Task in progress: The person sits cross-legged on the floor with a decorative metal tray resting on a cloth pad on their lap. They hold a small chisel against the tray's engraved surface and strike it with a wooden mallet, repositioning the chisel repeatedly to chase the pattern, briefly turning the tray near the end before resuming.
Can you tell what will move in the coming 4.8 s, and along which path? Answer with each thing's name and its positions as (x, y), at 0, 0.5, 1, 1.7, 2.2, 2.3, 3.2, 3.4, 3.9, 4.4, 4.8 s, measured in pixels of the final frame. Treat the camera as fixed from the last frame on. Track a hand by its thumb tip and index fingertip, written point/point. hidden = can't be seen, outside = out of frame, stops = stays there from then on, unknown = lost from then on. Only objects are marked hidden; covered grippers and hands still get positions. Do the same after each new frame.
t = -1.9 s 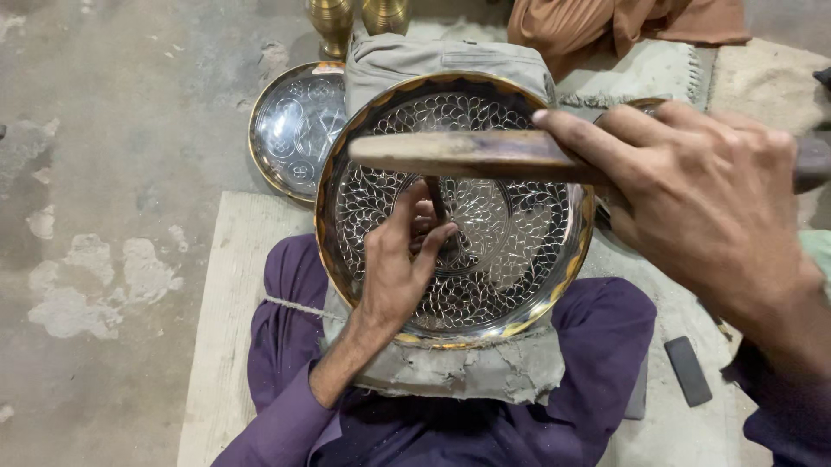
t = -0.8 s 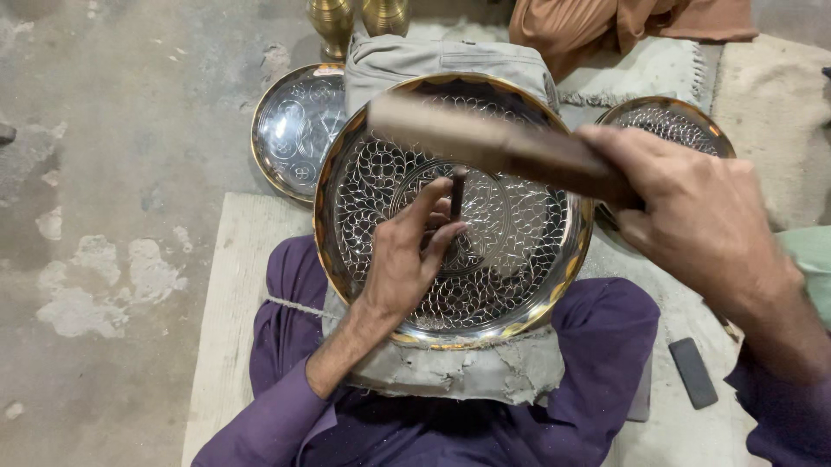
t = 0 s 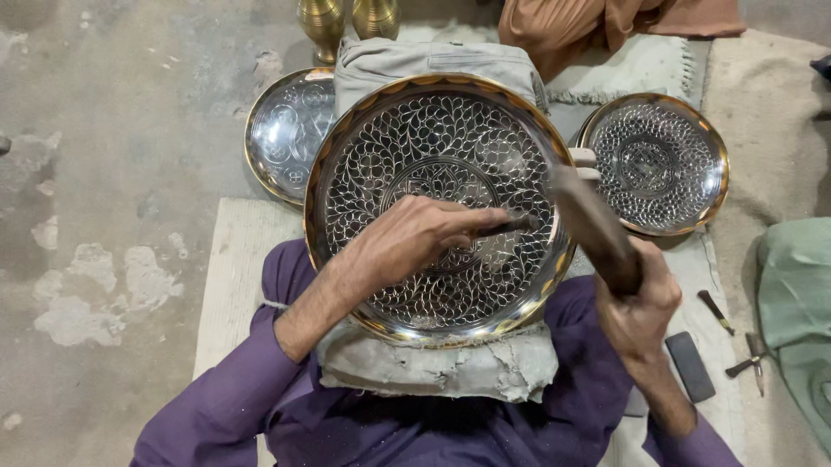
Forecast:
small dark metal chisel: (501, 228) (502, 232) (516, 253) (492, 210) (457, 191) (456, 195) (451, 197) (471, 208) (490, 229) (478, 208) (446, 201)
long wooden mallet stick: (599, 231) (607, 252) (636, 288) (603, 210) (631, 111) (561, 170) (692, 302) (686, 278) (573, 240) (564, 196) (552, 148)
left hand: (473, 240)/(509, 215) (477, 238)/(522, 221) (469, 233)/(520, 242) (455, 236)/(490, 193) (452, 223)/(453, 177) (455, 221)/(453, 176) (445, 227)/(453, 179) (447, 239)/(472, 190) (459, 246)/(499, 215) (450, 237)/(471, 195) (440, 231)/(443, 190)
right hand: (598, 263)/(619, 243) (601, 286)/(617, 266) (588, 287)/(603, 272) (618, 260)/(623, 221) (640, 204)/(663, 130) (638, 202)/(620, 134) (549, 328)/(577, 301) (557, 319)/(572, 301) (603, 285)/(618, 236) (619, 246)/(613, 185) (596, 214)/(590, 135)

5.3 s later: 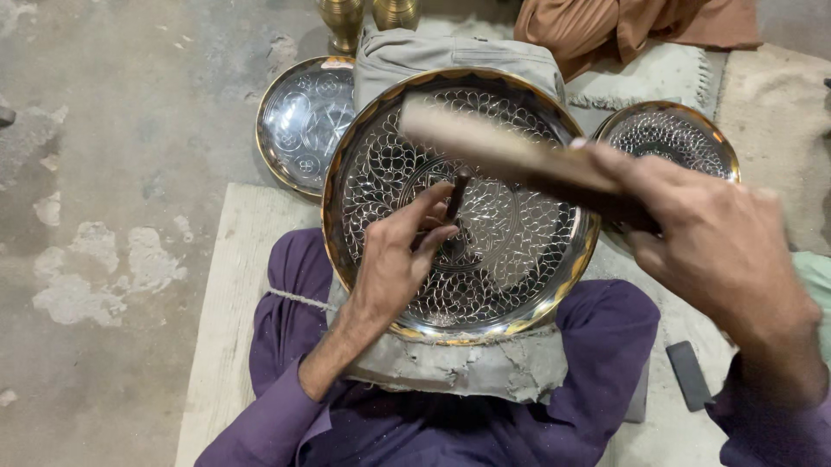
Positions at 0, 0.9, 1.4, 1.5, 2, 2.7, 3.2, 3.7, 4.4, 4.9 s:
small dark metal chisel: (456, 198) (474, 196) (478, 199) (480, 199) (479, 205) (487, 203) (496, 212) (511, 244) (513, 254) (492, 213)
long wooden mallet stick: (545, 167) (571, 166) (561, 177) (598, 133) (629, 123) (574, 171) (609, 201) (653, 256) (637, 304) (617, 262)
left hand: (452, 226)/(454, 184) (462, 225)/(471, 179) (467, 230)/(476, 181) (464, 228)/(476, 177) (463, 232)/(474, 183) (468, 231)/(485, 183) (468, 238)/(498, 191) (475, 243)/(516, 230) (484, 254)/(521, 236) (465, 228)/(496, 199)
right hand: (610, 207)/(600, 128) (626, 235)/(624, 163) (624, 228)/(622, 163) (628, 226)/(625, 160) (616, 222)/(637, 162) (615, 242)/(622, 195) (607, 262)/(618, 224) (595, 286)/(620, 265) (598, 303)/(617, 290) (608, 310)/(622, 286)

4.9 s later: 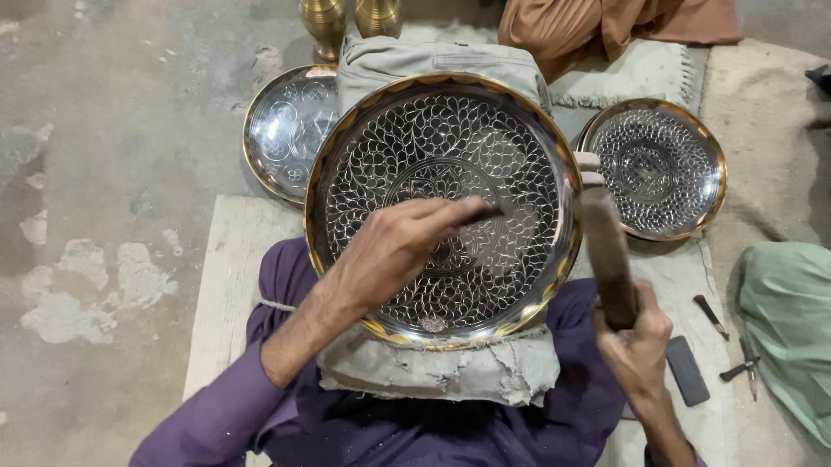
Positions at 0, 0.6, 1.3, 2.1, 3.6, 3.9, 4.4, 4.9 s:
small dark metal chisel: (480, 215) (423, 212) (429, 221) (454, 203) (491, 222) (506, 249) (513, 254) (502, 229)
long wooden mallet stick: (609, 259) (642, 141) (527, 184) (528, 145) (642, 198) (570, 260) (585, 270) (597, 262)
left hand: (454, 232)/(484, 201) (444, 232)/(424, 199) (445, 227)/(420, 189) (453, 228)/(450, 192) (467, 250)/(490, 206) (464, 236)/(519, 233) (475, 254)/(513, 238) (458, 233)/(502, 214)
right hand: (602, 307)/(614, 283) (619, 250)/(652, 198) (587, 202)/(546, 139) (623, 196)/(591, 122) (617, 269)/(637, 222) (589, 300)/(606, 282) (589, 301)/(614, 286) (600, 306)/(621, 275)

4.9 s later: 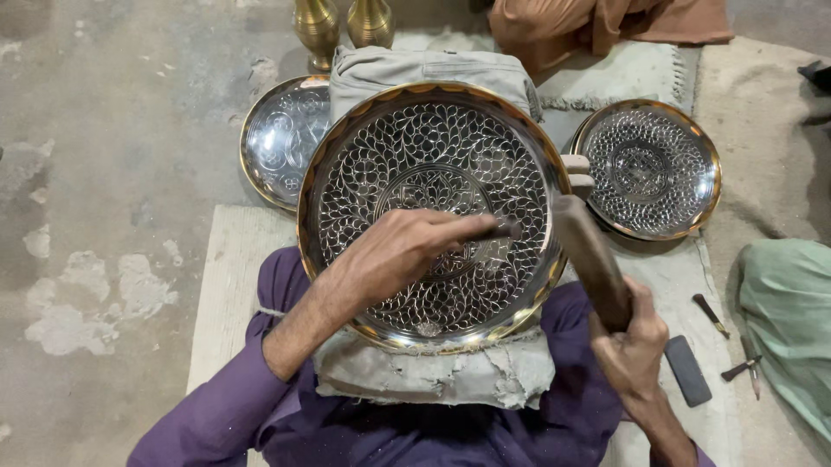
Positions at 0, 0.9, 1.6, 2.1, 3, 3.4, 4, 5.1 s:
small dark metal chisel: (496, 232) (449, 200) (442, 209) (428, 212) (424, 212) (448, 212) (444, 214) (404, 236)
long wooden mallet stick: (593, 263) (561, 168) (529, 103) (489, 108) (508, 108) (541, 169) (541, 181) (514, 170)
left hand: (452, 237)/(496, 217) (449, 227)/(448, 189) (443, 237)/(437, 193) (438, 238)/(428, 203) (435, 237)/(422, 203) (444, 244)/(445, 194) (439, 243)/(440, 198) (421, 246)/(401, 228)
right hand: (598, 307)/(618, 276) (643, 231)/(629, 154) (590, 196)/(566, 123) (568, 188)/(540, 115) (581, 187)/(571, 102) (603, 217)/(571, 146) (578, 207)/(549, 137) (540, 170)/(477, 130)

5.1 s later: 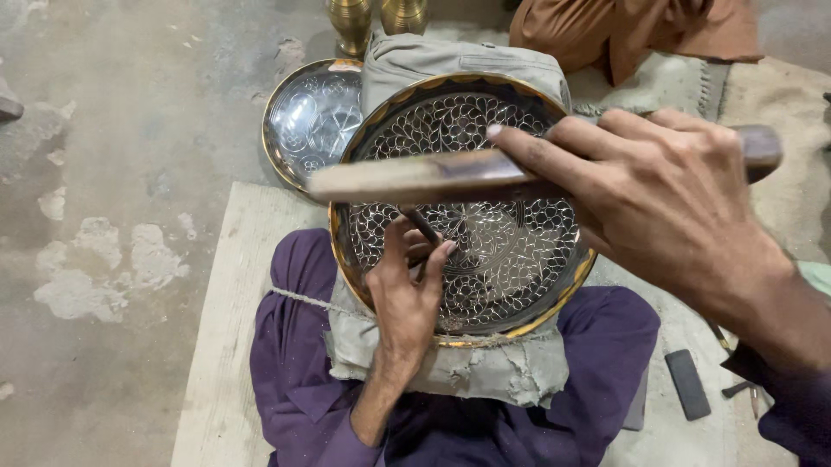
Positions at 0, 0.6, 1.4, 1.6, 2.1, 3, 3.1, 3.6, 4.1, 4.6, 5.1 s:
small dark metal chisel: (423, 227) (443, 217) (446, 209) (467, 204) (470, 209) (478, 211) (479, 212) (491, 217) (508, 232) (515, 247) (510, 242)
long wooden mallet stick: (545, 169) (491, 143) (562, 123) (582, 153) (590, 133) (606, 155) (626, 136) (591, 177) (671, 214) (669, 230) (622, 237)
left hand: (439, 238)/(421, 219) (448, 245)/(435, 208) (452, 233)/(444, 192) (464, 234)/(466, 192) (468, 239)/(467, 199) (472, 244)/(474, 195) (472, 244)/(476, 196) (475, 246)/(487, 202) (471, 252)/(509, 218) (477, 264)/(514, 231) (477, 262)/(508, 229)
right hand: (572, 171)/(513, 126) (582, 193)/(537, 121) (609, 201)/(619, 134) (634, 232)/(641, 158) (619, 224)/(626, 155) (647, 234)/(660, 168) (641, 232)/(660, 165) (636, 245)/(639, 193) (618, 277)/(641, 240) (601, 283)/(624, 255) (605, 286)/(625, 254)

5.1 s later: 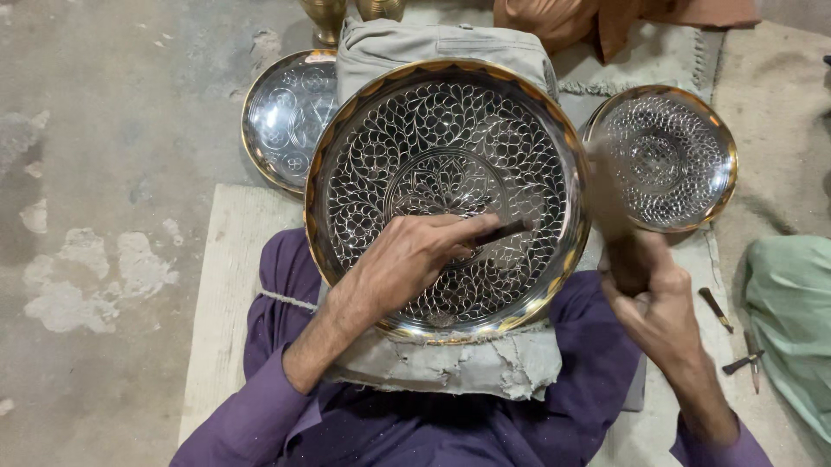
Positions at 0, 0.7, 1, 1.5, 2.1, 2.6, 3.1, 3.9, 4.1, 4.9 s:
large engraved metal tray with gold rim: (449, 201) (449, 201) (449, 201) (449, 201) (449, 201) (449, 201) (449, 201) (449, 201) (445, 202) (713, 143)
small dark metal chisel: (500, 232) (442, 197) (451, 193) (448, 195) (444, 206) (456, 204) (474, 203) (282, 276) (297, 257) (464, 184)
long wooden mallet stick: (615, 221) (593, 210) (573, 186) (525, 139) (561, 179) (577, 182) (572, 181) (550, 380) (525, 409) (525, 409)
left hand: (468, 254)/(498, 218) (444, 222)/(441, 184) (449, 227)/(449, 181) (449, 226)/(443, 185) (449, 230)/(442, 186) (457, 228)/(457, 186) (458, 230)/(472, 186) (299, 266)/(293, 254) (314, 242)/(313, 225) (498, 172)/(507, 140)
right hand: (600, 271)/(619, 238) (630, 267)/(631, 217) (619, 258)/(624, 183) (604, 198)/(585, 120) (595, 195)/(562, 123) (603, 204)/(590, 145) (621, 230)/(617, 173) (532, 381)/(555, 367) (582, 298)/(570, 276) (780, 221)/(783, 200)

